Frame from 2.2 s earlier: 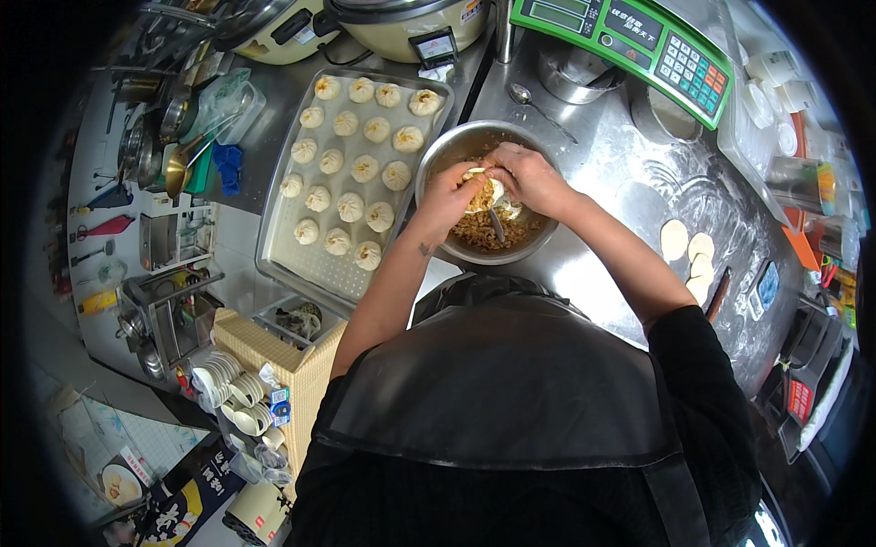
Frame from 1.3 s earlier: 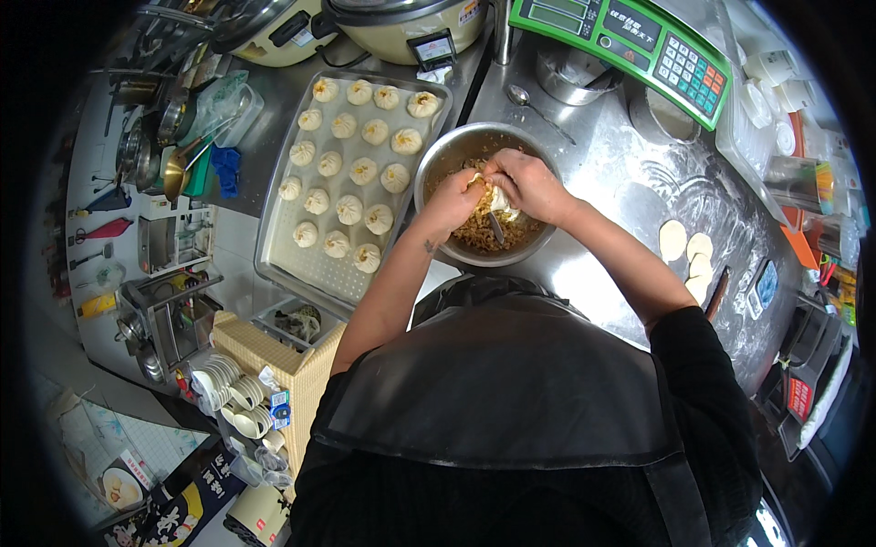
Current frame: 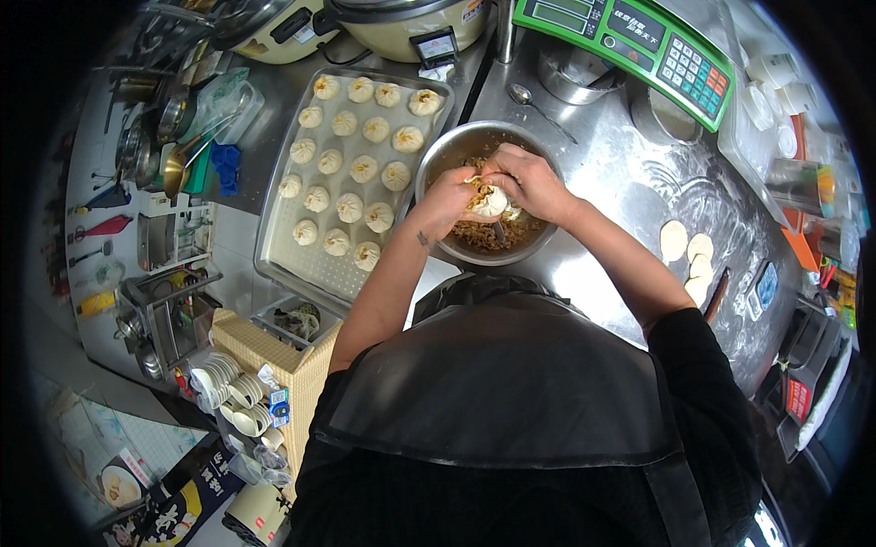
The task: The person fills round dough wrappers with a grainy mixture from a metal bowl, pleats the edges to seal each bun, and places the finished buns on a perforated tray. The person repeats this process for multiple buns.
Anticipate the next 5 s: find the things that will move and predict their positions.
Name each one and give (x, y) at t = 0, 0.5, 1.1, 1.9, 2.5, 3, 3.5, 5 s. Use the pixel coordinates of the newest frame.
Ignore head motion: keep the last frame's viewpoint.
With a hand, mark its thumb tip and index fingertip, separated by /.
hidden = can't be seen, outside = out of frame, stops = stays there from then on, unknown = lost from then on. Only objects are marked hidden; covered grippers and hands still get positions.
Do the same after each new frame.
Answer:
pleated filled bun: (489, 198) (481, 184) (480, 185) (479, 185) (485, 181) (485, 179) (484, 179) (475, 179)
left hand: (481, 184)/(497, 179) (460, 165)/(478, 164) (480, 177)/(488, 165) (479, 175)/(489, 162) (478, 172)/(485, 158) (479, 168)/(491, 155) (482, 173)/(491, 156) (433, 141)/(483, 155)

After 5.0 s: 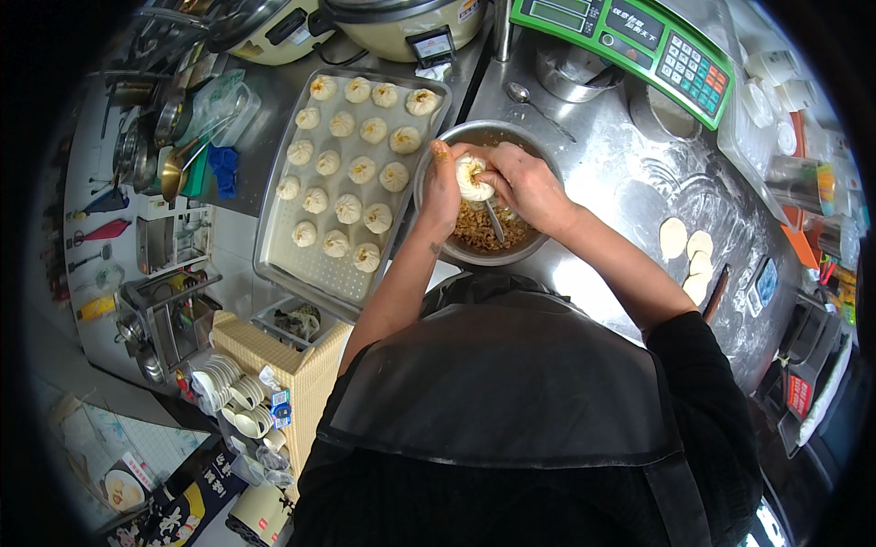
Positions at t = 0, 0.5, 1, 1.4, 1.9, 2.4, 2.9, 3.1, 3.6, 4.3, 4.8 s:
pleated filled bun: (474, 179) (474, 190) (468, 187) (465, 186) (465, 192) (461, 186) (454, 195) (435, 215) (420, 223) (430, 224) (444, 207)
left hand: (430, 142)/(482, 155) (428, 132)/(485, 163) (416, 141)/(477, 166) (412, 131)/(483, 157) (421, 133)/(481, 170) (416, 134)/(479, 168) (402, 174)/(456, 168) (384, 196)/(437, 189) (376, 207)/(419, 200) (387, 209)/(432, 200) (397, 189)/(440, 179)
right hand: (486, 175)/(486, 163) (490, 179)/(487, 169) (481, 185)/(480, 170) (485, 184)/(482, 171) (480, 193)/(477, 179) (480, 185)/(483, 160) (457, 224)/(459, 168) (481, 216)/(480, 185) (511, 173)/(509, 169) (492, 170)/(495, 165) (465, 202)/(466, 195)

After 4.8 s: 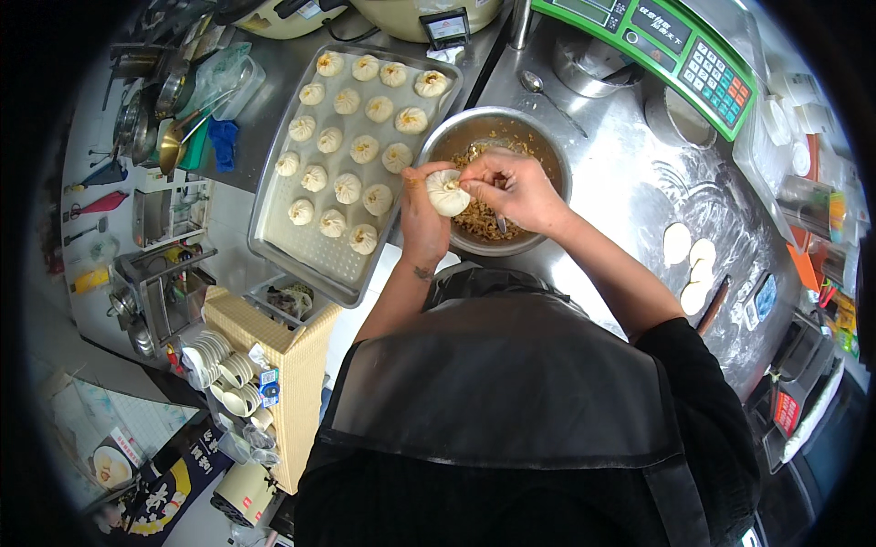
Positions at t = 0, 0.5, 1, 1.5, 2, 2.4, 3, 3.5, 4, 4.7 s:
pleated filled bun: (448, 193) (445, 198) (370, 192) (284, 214) (273, 203) stops
round dough wrapper: (676, 243) (676, 243) (676, 243) (676, 243) (676, 243) (676, 243) (676, 243) (676, 243) (668, 230) (657, 219)
left hand: (400, 171)/(445, 164) (403, 171)/(444, 164) (342, 176)/(372, 155) (260, 225)/(293, 192) (254, 211)/(283, 192) (259, 207)/(291, 194) (271, 220)/(278, 212) (456, 198)/(457, 167) (503, 222)/(502, 208) (511, 193)/(547, 198)
right hand: (469, 189)/(471, 183) (454, 188)/(454, 179) (389, 220)/(391, 157) (305, 227)/(297, 186) (298, 202)/(283, 184) (318, 164)/(322, 156) (310, 166)/(311, 161) (523, 199)/(525, 172) (667, 224)/(678, 236) (661, 219)/(672, 235)

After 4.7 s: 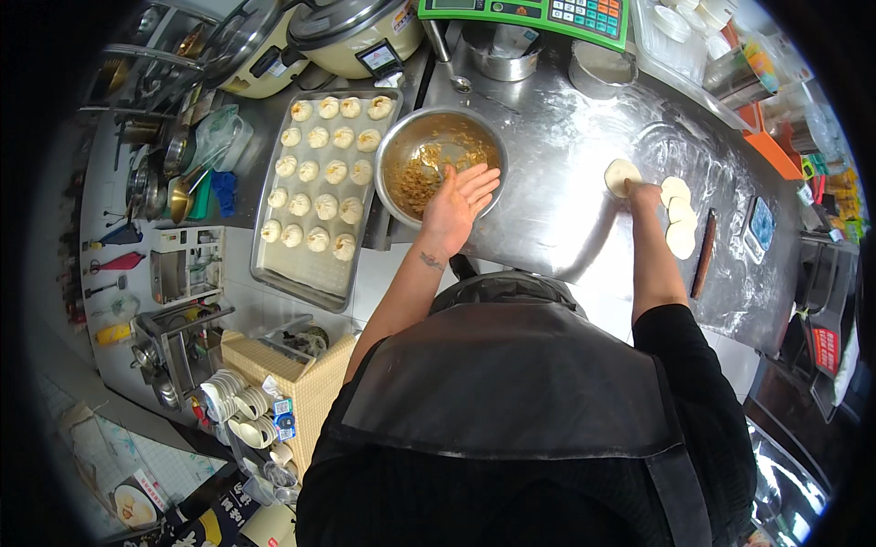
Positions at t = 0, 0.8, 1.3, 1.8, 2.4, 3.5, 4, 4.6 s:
round dough wrapper: (621, 178) (408, 209) (393, 192) (418, 175) (405, 157) (484, 161) hidden hidden
metal spoon: (441, 185) (441, 185) (452, 172) (457, 175) (512, 115) (499, 126) stops
left hand: (446, 166)/(486, 167) (412, 203)/(423, 193) (395, 183)/(406, 177) (415, 170)/(425, 163) (410, 161)/(410, 154) (471, 166)/(479, 165) (416, 176)/(423, 177) (423, 197)/(427, 198)
right hand: (630, 180)/(646, 193) (448, 167)/(464, 167) (460, 178)/(461, 177) (499, 198)/(474, 175) (508, 145)/(515, 138) (498, 143)/(501, 136) stops

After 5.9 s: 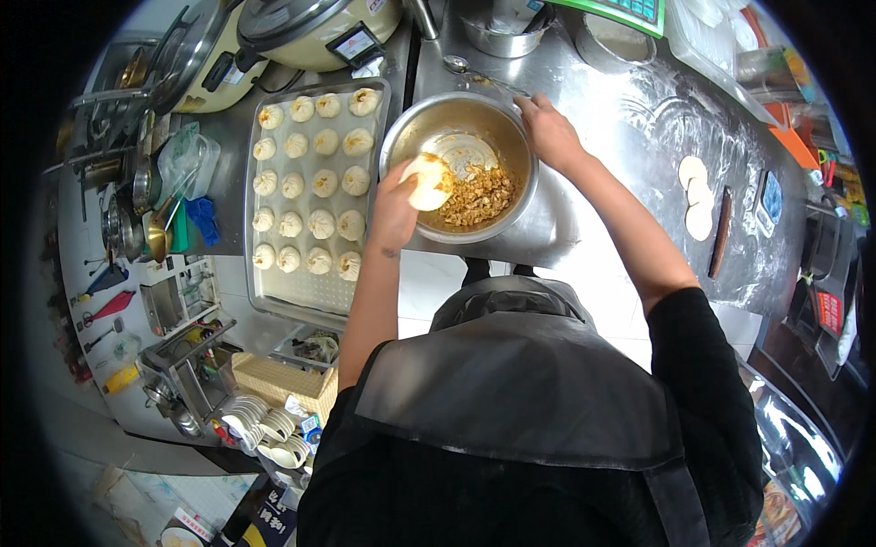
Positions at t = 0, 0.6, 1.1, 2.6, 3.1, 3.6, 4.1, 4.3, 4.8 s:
round dough wrapper: (427, 181) (400, 217) (405, 217) (407, 221) (404, 223) (403, 217) (428, 190) (418, 196) (403, 215)
metal spoon: (511, 88) (507, 182) (494, 192) (493, 193) (489, 191) (486, 190) (451, 192) (491, 175) (481, 192)
left hand: (419, 182)/(425, 157) (377, 211)/(388, 196) (391, 216)/(399, 194) (373, 216)/(398, 196) (369, 221)/(393, 199) (367, 215)/(389, 192) (388, 183)/(411, 161) (387, 187)/(405, 169) (375, 211)/(390, 190)
right hand: (524, 120)/(515, 105) (531, 182)/(512, 178) (502, 192)/(498, 188) (506, 194)/(499, 193) (499, 191)/(489, 188) (500, 189)/(490, 190) (498, 219)/(465, 196) (518, 189)/(496, 172) (491, 193)/(490, 189)

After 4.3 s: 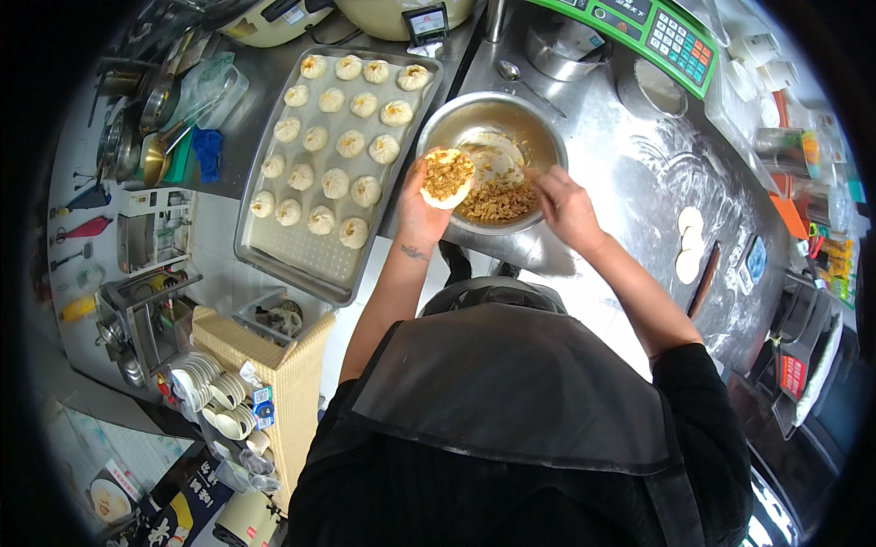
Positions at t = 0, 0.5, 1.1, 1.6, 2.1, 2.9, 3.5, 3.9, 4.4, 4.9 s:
round dough wrapper: (446, 178) (425, 192) (416, 191) (421, 186) (467, 164) (456, 164) (472, 180) (480, 182) stops
metal spoon: (524, 175) (500, 192) (496, 186) (525, 197) (495, 168) (528, 161) (532, 185) (535, 204) stops
left hand: (419, 161)/(441, 148) (399, 181)/(418, 166) (388, 182)/(407, 168) (395, 177)/(413, 161) (436, 145)/(463, 133) (421, 148)/(450, 133) (437, 158)/(467, 145) (452, 158)/(482, 149) (479, 167)/(489, 155) (480, 159)/(492, 156)
right hand: (544, 194)/(530, 173) (510, 196)/(508, 192) (507, 184)/(499, 179) (532, 192)/(523, 191) (534, 210)/(515, 180) (544, 190)/(536, 170) (511, 177)/(506, 158) (510, 167)/(509, 170) stops

